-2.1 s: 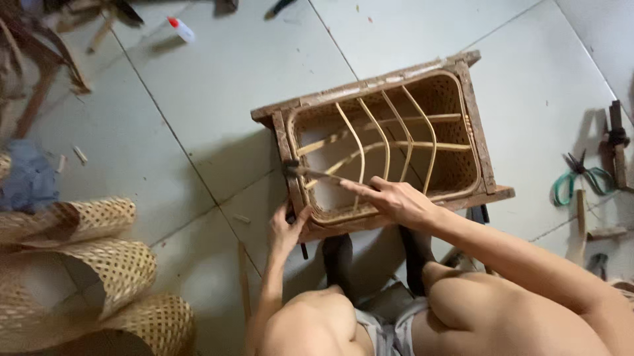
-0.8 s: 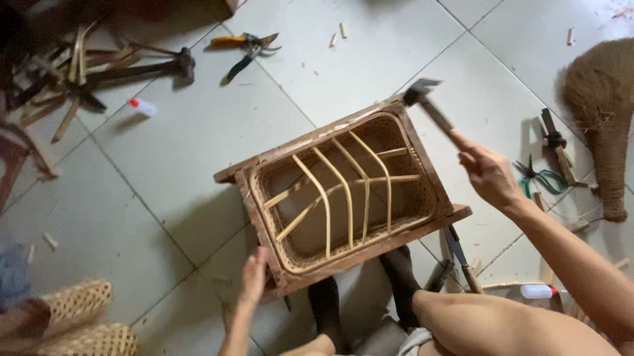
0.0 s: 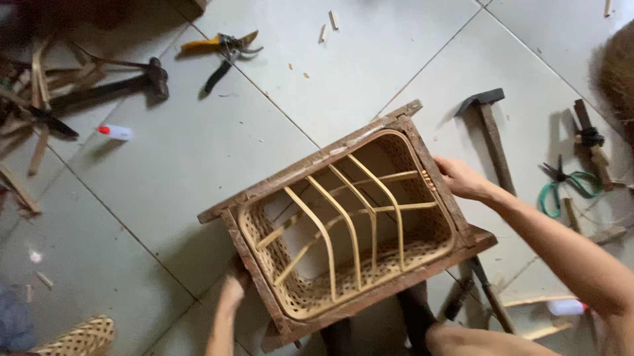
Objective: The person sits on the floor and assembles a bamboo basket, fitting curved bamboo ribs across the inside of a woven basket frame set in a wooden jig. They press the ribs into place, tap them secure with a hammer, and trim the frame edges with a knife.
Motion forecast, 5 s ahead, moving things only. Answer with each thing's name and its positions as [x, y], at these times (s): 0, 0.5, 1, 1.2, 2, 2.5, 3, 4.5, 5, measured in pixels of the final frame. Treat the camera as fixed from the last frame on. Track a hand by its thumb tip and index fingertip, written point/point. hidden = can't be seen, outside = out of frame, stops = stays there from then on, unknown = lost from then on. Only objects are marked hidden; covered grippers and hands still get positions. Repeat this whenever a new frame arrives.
wooden-handled hammer with a flat wedge head: [493, 138] [493, 138] [493, 138] [493, 138] [536, 197] [451, 219] [393, 269] [486, 126] [484, 145]
wooden jig with woven basket and broad pale ribs: [347, 225] [343, 169] [345, 203] [344, 216] [337, 222] [339, 220] [346, 214] [352, 205] [348, 211]
left hand: [251, 258]/[253, 245] [211, 246]/[217, 234] [256, 261]/[244, 248] [256, 265]/[248, 249] [265, 255]/[232, 250] [265, 255]/[235, 248] [264, 252]/[238, 243] [260, 244]/[246, 238] [247, 256]/[247, 242]
right hand: [425, 175]/[421, 165] [481, 145]/[476, 123] [435, 181]/[435, 160] [437, 182]/[444, 165] [583, 131]/[581, 144] [449, 233]/[465, 240] [376, 287]/[379, 282] [508, 148]/[515, 135] [476, 136]/[487, 125]

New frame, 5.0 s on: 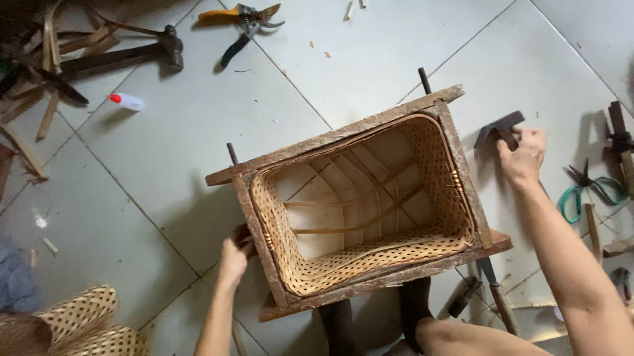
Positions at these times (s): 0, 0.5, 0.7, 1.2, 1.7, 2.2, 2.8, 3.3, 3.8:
wooden-handled hammer with a flat wedge head: [513, 146] [528, 183] [528, 183] [528, 183] [528, 183] [528, 183] [528, 183] [528, 183] [514, 164]
wooden jig with woven basket and broad pale ribs: [359, 203] [358, 212] [343, 179] [337, 195] [337, 197] [344, 189] [331, 207] [349, 230] [326, 195]
left hand: [254, 240]/[255, 226] [252, 234]/[250, 219] [214, 242]/[209, 227] [236, 256]/[227, 238] [219, 200]/[208, 180] [260, 239]/[210, 211] [350, 283]/[350, 266] [389, 291]/[404, 278] [448, 230]/[452, 211]
right hand: [501, 136]/[515, 125] [454, 177]/[454, 162] [462, 165]/[458, 148] [433, 167]/[438, 152] [445, 173]/[439, 153] [474, 201]/[475, 190] [476, 220]/[471, 204] [484, 219]/[482, 212] [525, 188]/[540, 172]

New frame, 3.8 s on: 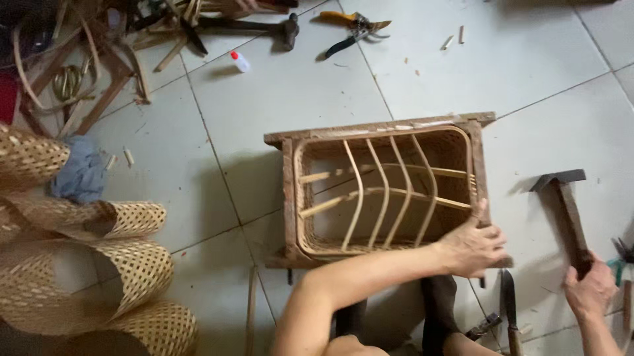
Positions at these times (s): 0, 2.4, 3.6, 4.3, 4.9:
wooden-handled hammer with a flat wedge head: [572, 220] outside [627, 269] [566, 342] [592, 299]
wooden jig with woven basket and broad pale ribs: [384, 193] [196, 128] stops
weathered wooden jig with woven basket: hidden outside [500, 130] [498, 143] [447, 167]
bundle of curved bamboo ribs: hidden outside [512, 118] [501, 138] [447, 156]
left hand: [484, 266]/[493, 249] [248, 200]/[241, 173] [396, 175]/[407, 134] [510, 240]/[514, 204] [437, 252]/[421, 226]
right hand: [570, 257]/[589, 245] [596, 94]/[597, 101] [569, 304]/[578, 304] [527, 352]/outside outside

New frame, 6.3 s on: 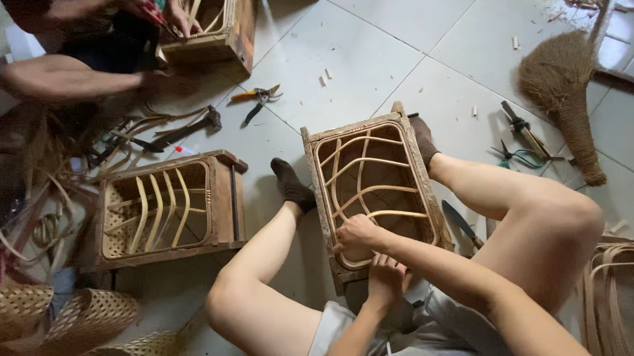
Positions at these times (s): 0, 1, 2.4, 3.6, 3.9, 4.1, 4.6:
bundle of curved bamboo ribs: [369, 188] [368, 175] [376, 178] [337, 179] [277, 193] [280, 193] [247, 119]
left hand: [411, 274]/[404, 265] [336, 214]/[316, 204] [341, 203]/[320, 191] [358, 188]/[359, 183] [282, 182]/[283, 177] [278, 181]/[281, 178] [347, 194]/[316, 186]
right hand: [333, 256]/[348, 240] [332, 188]/[339, 177] [364, 135]/[367, 139] [302, 165]/[307, 171] [324, 208]/[301, 175] [315, 205]/[310, 190] [246, 129]/[256, 126]

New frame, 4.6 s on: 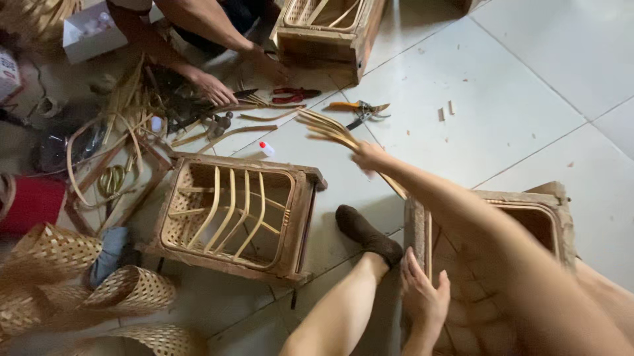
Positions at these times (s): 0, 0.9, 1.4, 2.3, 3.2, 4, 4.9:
bundle of curved bamboo ribs: [352, 146] [301, 154] stops
bunch of long curved bamboo strips: hidden hidden hidden hidden [462, 283] [458, 318] outside
left hand: [442, 273]/[406, 249] [451, 258]/[408, 230] [412, 248]/[407, 233] [421, 249]/[409, 244] [427, 262]/[401, 240] [434, 249]/[406, 234] [421, 243]/[404, 244]
right hand: [345, 155]/[355, 153] [510, 240]/[488, 205] outside/[626, 272] [565, 206]/[540, 183] [448, 257]/[454, 255] [416, 257]/[430, 254] [555, 207]/[557, 196]

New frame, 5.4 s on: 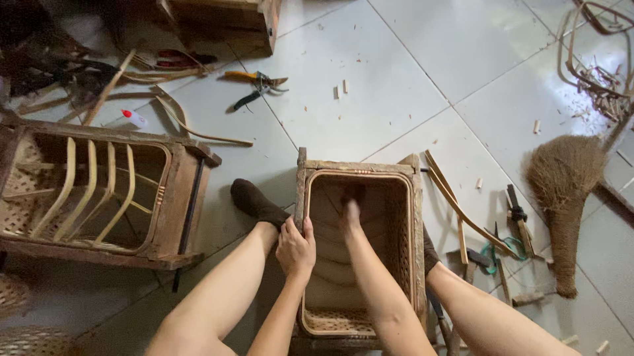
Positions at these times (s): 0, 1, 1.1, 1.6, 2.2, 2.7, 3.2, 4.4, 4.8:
bunch of short bamboo ribs: [342, 237] [345, 256] [345, 257] [348, 267] [345, 255] [351, 286] [347, 264] [352, 285] [465, 223]
left hand: [306, 218]/[293, 219] [305, 220]/[293, 220] [305, 220]/[293, 221] [305, 221]/[292, 222] [305, 219]/[292, 219] [304, 221]/[291, 222] [303, 222]/[290, 222] [301, 221]/[283, 214] outside/[387, 335]
right hand: [346, 182]/[345, 174] [329, 287]/[330, 286] [326, 286]/[328, 285] [329, 285]/[325, 278] [330, 265]/[329, 258] [327, 307]/[337, 300] [328, 275]/[326, 263] [340, 308]/[335, 289] [445, 219]/[450, 215]

